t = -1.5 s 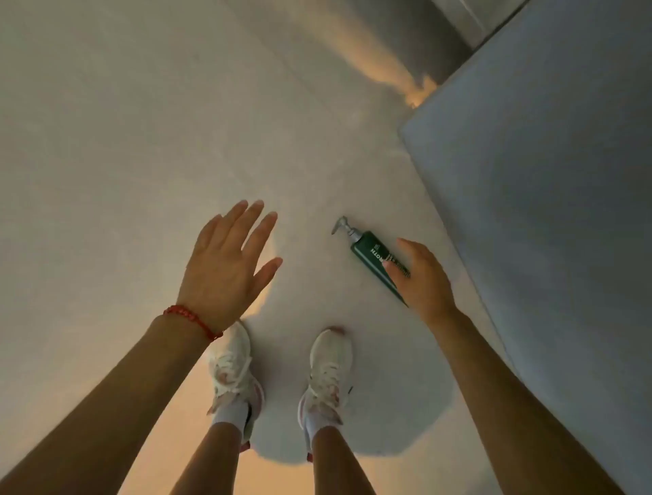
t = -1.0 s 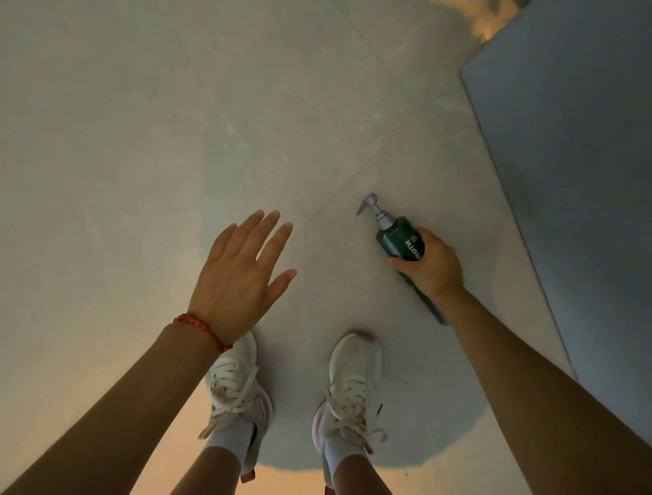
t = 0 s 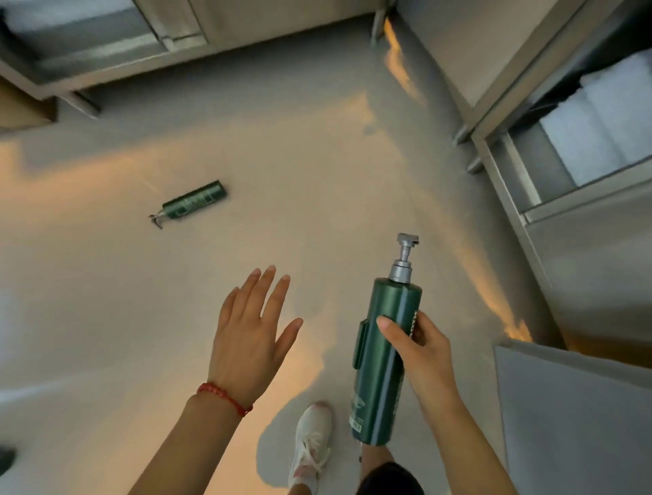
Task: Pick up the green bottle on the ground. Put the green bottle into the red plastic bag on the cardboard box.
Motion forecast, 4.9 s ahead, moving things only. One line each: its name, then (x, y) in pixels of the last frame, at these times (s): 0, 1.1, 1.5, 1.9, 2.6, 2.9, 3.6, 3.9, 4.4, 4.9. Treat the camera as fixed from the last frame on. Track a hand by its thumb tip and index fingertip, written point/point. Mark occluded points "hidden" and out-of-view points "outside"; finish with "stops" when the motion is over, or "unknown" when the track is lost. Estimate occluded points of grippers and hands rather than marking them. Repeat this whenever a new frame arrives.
green pump bottle: (384, 349) (159, 85) (127, 69) (136, 96) (177, 143) (159, 137) outside outside outside outside
green pump bottle: (191, 201) (191, 201) (191, 201) (191, 201) (194, 202) (174, 198) outside outside outside outside
left hand: (299, 312)/(282, 284) (49, 123)/(58, 146) (44, 91)/(54, 127) (123, 164)/(115, 178) (174, 198)/(177, 205) (149, 194)/(151, 198) outside outside outside outside
right hand: (375, 322)/(382, 312) (141, 73)/(145, 64) (110, 63)/(112, 58) (125, 100)/(124, 93) (169, 144)/(172, 143) (150, 139)/(152, 135) outside outside outside outside

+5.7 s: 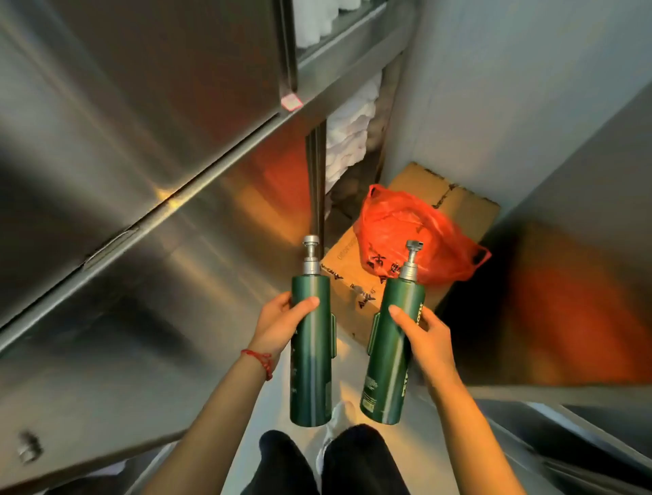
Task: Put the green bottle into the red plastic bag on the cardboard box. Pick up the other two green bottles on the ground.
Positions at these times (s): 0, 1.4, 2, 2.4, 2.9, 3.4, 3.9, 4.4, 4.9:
green pump bottle: (393, 342) (456, 225) (447, 226) (444, 229) (443, 227) stops
green pump bottle: (311, 342) (412, 201) (418, 207) stops
left hand: (317, 299)/(314, 295) (428, 186)/(427, 169) (425, 203)/(424, 183) (424, 210)/(423, 189) (423, 211)/(421, 186) (417, 203)/(411, 184) (380, 248)/(370, 229) (328, 305)/(314, 284) (230, 429)/(200, 404)
right hand: (388, 309)/(392, 308) (449, 197)/(473, 195) (435, 209)/(461, 205) (430, 211)/(456, 206) (433, 213)/(460, 205) (439, 219)/(464, 215) (420, 255)/(437, 241) (384, 296)/(394, 271) (293, 385)/(291, 345)

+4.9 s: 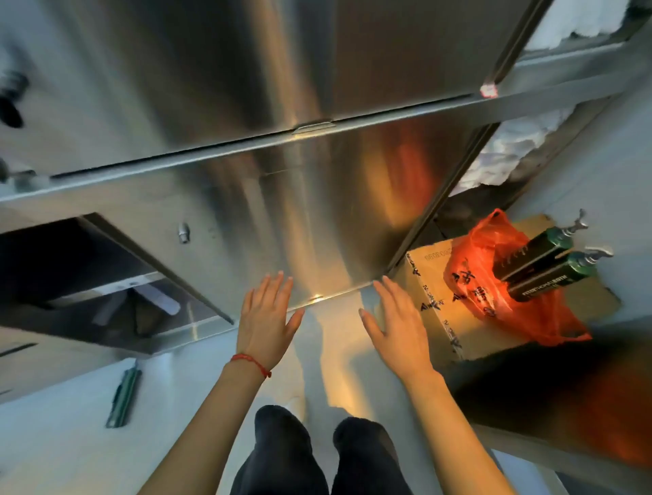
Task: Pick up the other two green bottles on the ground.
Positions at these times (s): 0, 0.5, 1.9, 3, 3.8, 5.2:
green pump bottle: (124, 396) (124, 396) (124, 396) (135, 390) outside outside
left hand: (299, 309)/(288, 280) (187, 433)/(149, 414) outside (72, 465)/(67, 465) outside outside
right hand: (362, 308)/(375, 281) (268, 370)/(264, 329) outside (116, 387)/(137, 379) outside outside

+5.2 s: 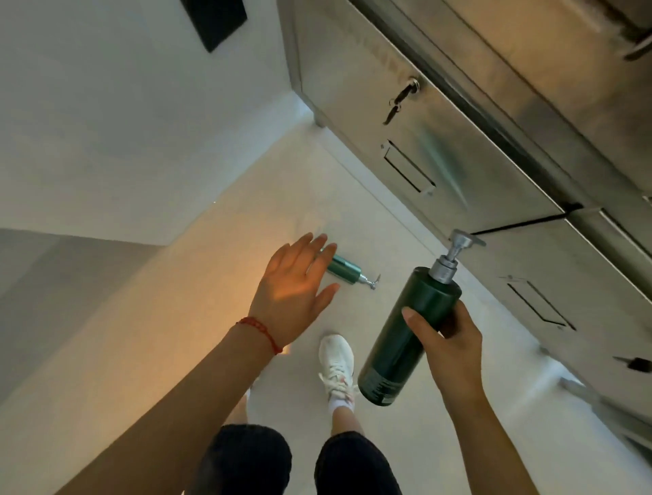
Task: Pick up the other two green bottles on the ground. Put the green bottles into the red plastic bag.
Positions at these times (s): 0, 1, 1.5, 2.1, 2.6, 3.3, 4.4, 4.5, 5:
green pump bottle: (413, 327) (356, 350) (357, 341) (383, 384) outside hidden hidden hidden hidden
green pump bottle: (339, 267) (339, 267) (330, 269) (335, 315) (405, 451) hidden hidden hidden hidden
left hand: (330, 284)/(325, 249) (348, 276)/(355, 259) (339, 278)/(341, 265) (358, 320)/(348, 311) (460, 459)/(453, 456) unknown
right hand: (403, 312)/(424, 292) (358, 337)/(375, 334) (358, 330)/(372, 328) (394, 364)/(410, 364) outside unknown

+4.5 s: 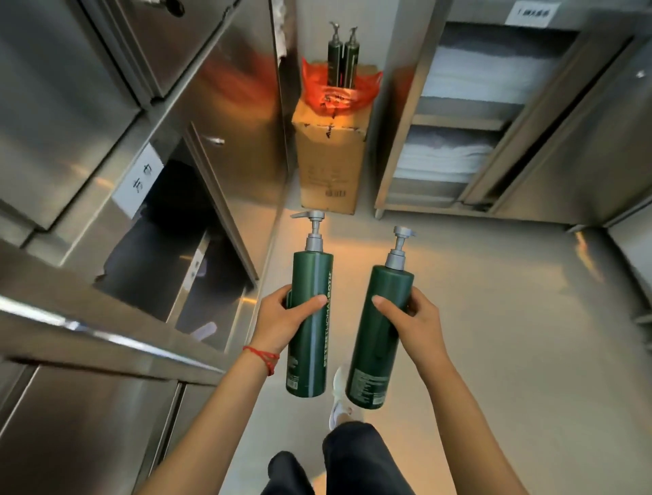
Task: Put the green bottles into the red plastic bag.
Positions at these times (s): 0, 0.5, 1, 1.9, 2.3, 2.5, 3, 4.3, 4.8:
green pump bottle: (379, 328) (393, 110) outside outside outside outside outside (347, 17) (344, 7)
green pump bottle: (309, 315) (338, 137) (329, 39) outside outside outside (335, 11) (336, 26) (334, 18)
left hand: (324, 297)/(315, 289) (345, 155)/(338, 147) (336, 68)/(330, 64) (342, 21)/(336, 10) (341, 26)/(332, 18) (342, 37)/(331, 33) (341, 58)/(332, 46) (342, 79)/(336, 69) (340, 75)/(333, 66)
right hand: (373, 299)/(383, 284) (383, 156)/(391, 152) (365, 71)/(372, 65) (363, 14)/(374, 1) (354, 22)/(368, 15) (355, 35)/(368, 28) (352, 51)/(364, 46) (345, 74)/(355, 66) (345, 70)/(353, 53)

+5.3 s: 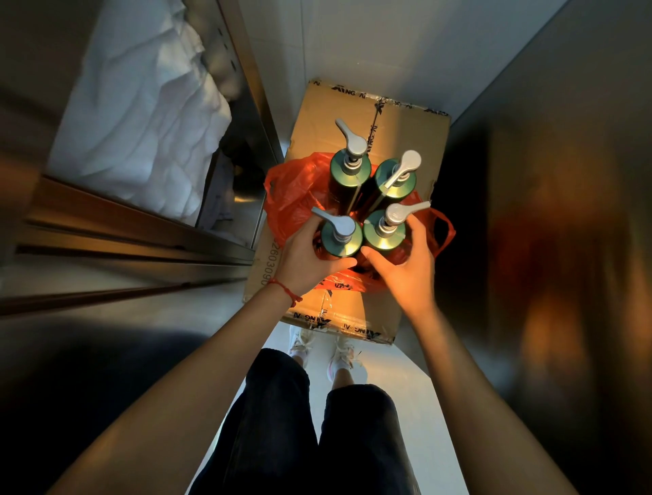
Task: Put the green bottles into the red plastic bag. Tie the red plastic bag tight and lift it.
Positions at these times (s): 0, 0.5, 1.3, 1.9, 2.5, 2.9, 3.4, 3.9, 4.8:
green pump bottle: (382, 237) (394, 226) (394, 226) (394, 226) (394, 226) hidden hidden hidden hidden
green pump bottle: (339, 241) (353, 231) stops
red plastic bag: (348, 226) (348, 226) (348, 226) (358, 223) (386, 214) (385, 216) (382, 217) (376, 212) (363, 213)
left hand: (356, 262)/(341, 213) (347, 269)/(331, 223) (279, 189)/(257, 171) (291, 169)/(295, 169) (382, 130)/(384, 98) (412, 122)/(429, 96) (430, 164)/(437, 157) (416, 132)/(431, 141) (390, 128)/(396, 133)
right hand: (363, 249)/(396, 212) (371, 257)/(408, 217) (440, 229)/(461, 222) (452, 207)/(446, 211) (454, 150)/(453, 151) (426, 139)/(432, 132) (432, 123)/(424, 116) (419, 146)/(431, 143) (364, 165)/(390, 134)

